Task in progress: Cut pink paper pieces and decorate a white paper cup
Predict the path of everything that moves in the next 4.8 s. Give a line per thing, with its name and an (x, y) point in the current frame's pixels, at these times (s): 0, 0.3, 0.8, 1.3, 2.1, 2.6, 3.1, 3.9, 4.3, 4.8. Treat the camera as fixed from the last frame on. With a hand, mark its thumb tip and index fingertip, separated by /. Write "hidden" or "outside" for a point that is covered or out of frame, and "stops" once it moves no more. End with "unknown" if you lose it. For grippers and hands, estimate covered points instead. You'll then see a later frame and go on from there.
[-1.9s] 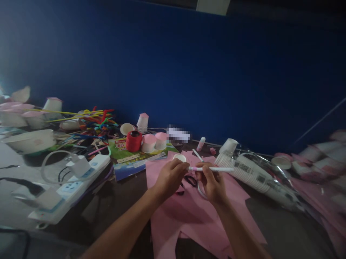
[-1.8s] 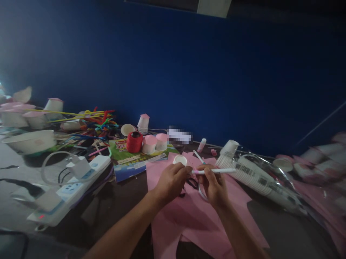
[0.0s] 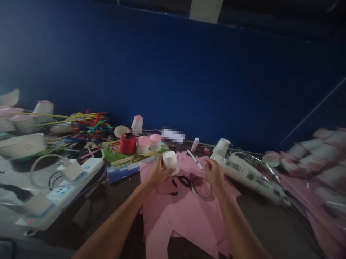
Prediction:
white paper cup: (170, 161) (168, 158) (166, 156) (165, 157) (163, 153) (164, 156) (165, 158) stops
white marker with pink tip: hidden hidden (168, 169) (174, 167) (173, 167) (172, 167) (172, 167) (174, 163) (181, 165) (192, 168)
black scissors: (180, 181) (180, 181) (178, 179) (181, 178) (182, 175) (186, 175) stops
left hand: (174, 167)/(169, 155) (172, 162)/(167, 155) (166, 156)/(166, 154) (169, 162)/(165, 153) (160, 156)/(162, 150) unknown
right hand: (206, 163)/(201, 158) (188, 170)/(185, 171) (186, 180)/(180, 177) (185, 177)/(185, 177) (191, 174)/(183, 170) (198, 166)/(194, 160) (198, 167)/(196, 165) (177, 179)/(171, 180) (176, 181)/(171, 183) (198, 159)/(198, 157)

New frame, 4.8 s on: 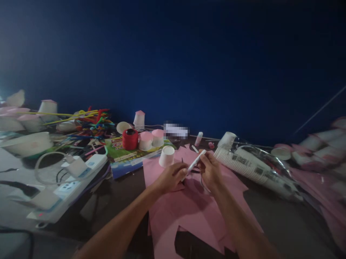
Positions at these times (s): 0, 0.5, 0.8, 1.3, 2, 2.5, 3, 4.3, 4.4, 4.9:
white marker with pink tip: (195, 163) (193, 158) (198, 155) (197, 157) (228, 151) (215, 158) (203, 163) (202, 166) stops
left hand: (188, 170)/(189, 173) (190, 168)/(187, 175) (191, 165)/(189, 170) (195, 170)/(189, 173) (190, 166)/(190, 176) (160, 157)/(157, 147) (170, 160)/(165, 150) (169, 152)/(173, 152) stops
right hand: (201, 154)/(202, 151) (186, 164)/(184, 166) (190, 160)/(186, 164) (191, 159)/(188, 164) (227, 147)/(223, 150) (207, 153)/(208, 150) (195, 158)/(197, 153) (189, 164)/(189, 165) (188, 165)/(188, 166) (187, 165)/(186, 167)

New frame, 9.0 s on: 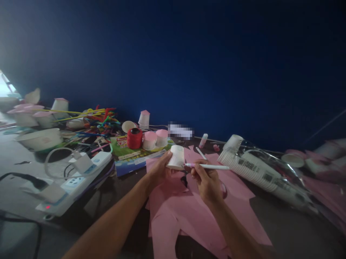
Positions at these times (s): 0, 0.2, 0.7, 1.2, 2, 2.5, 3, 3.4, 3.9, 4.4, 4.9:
white marker with pink tip: (207, 166) (206, 167) (204, 168) (202, 169) (217, 167) (204, 169) stops
right hand: (195, 163)/(195, 164) (193, 165)/(193, 165) (191, 166)/(191, 167) (189, 168)/(188, 169) (205, 159)/(203, 154) (192, 167)/(189, 165) stops

